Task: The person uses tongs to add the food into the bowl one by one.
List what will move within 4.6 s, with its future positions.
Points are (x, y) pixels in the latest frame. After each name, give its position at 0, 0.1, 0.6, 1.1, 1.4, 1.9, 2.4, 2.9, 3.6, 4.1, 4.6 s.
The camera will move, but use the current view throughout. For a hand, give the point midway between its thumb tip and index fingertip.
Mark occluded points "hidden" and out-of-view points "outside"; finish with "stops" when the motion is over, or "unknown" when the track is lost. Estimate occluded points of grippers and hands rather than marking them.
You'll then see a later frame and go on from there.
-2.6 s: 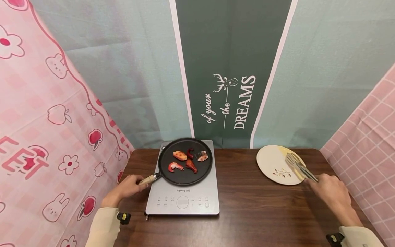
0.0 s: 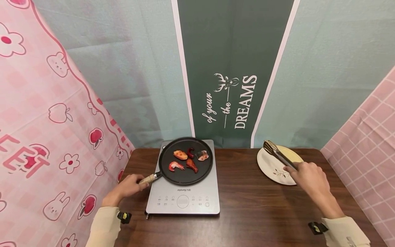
metal tongs: (283, 158) (282, 158) (277, 156) (270, 153) (265, 152) (258, 149) (252, 148) (245, 147) (240, 148) (234, 148) (228, 148)
oyster in shell: (270, 147) (269, 146) (264, 145) (257, 143) (251, 141) (245, 139) (239, 138) (232, 137) (227, 138) (221, 138) (215, 139)
right hand: (293, 168) (291, 168) (286, 167) (279, 165) (274, 164) (267, 160) (262, 160) (257, 158) (250, 159) (244, 158) (238, 158)

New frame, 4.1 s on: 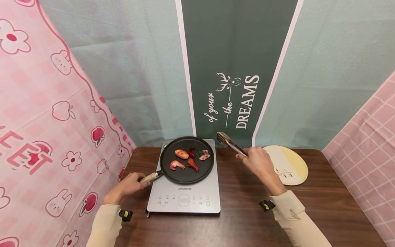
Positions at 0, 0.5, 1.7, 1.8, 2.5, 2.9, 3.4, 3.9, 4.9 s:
metal tongs: (236, 148) (230, 148) (217, 149) (216, 149) (212, 150) (210, 151) (210, 151) (210, 151) (214, 151)
oyster in shell: (223, 138) (217, 139) (205, 141) (204, 141) (201, 143) stops
right hand: (245, 158) (240, 158) (227, 159) (226, 159) (221, 159) (219, 159) (219, 161) (220, 160) (224, 161)

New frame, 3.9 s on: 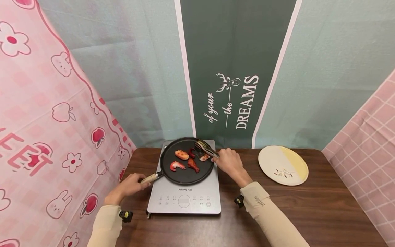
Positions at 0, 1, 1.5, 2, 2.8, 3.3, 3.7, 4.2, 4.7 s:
metal tongs: (210, 152) (214, 152) (215, 151) (217, 151) (229, 151) (238, 153) (247, 155) (255, 157) (263, 159)
right hand: (220, 161) (224, 162) (224, 160) (228, 161) (239, 160) (249, 161) (258, 165) (267, 166) (276, 171)

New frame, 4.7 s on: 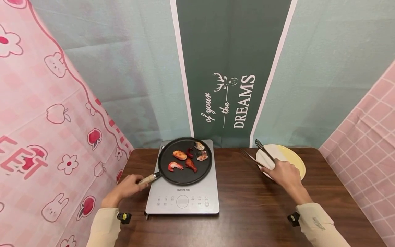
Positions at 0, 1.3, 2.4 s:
metal tongs: (261, 158) (278, 166) (280, 169)
right hand: (274, 170) (292, 176) (298, 181)

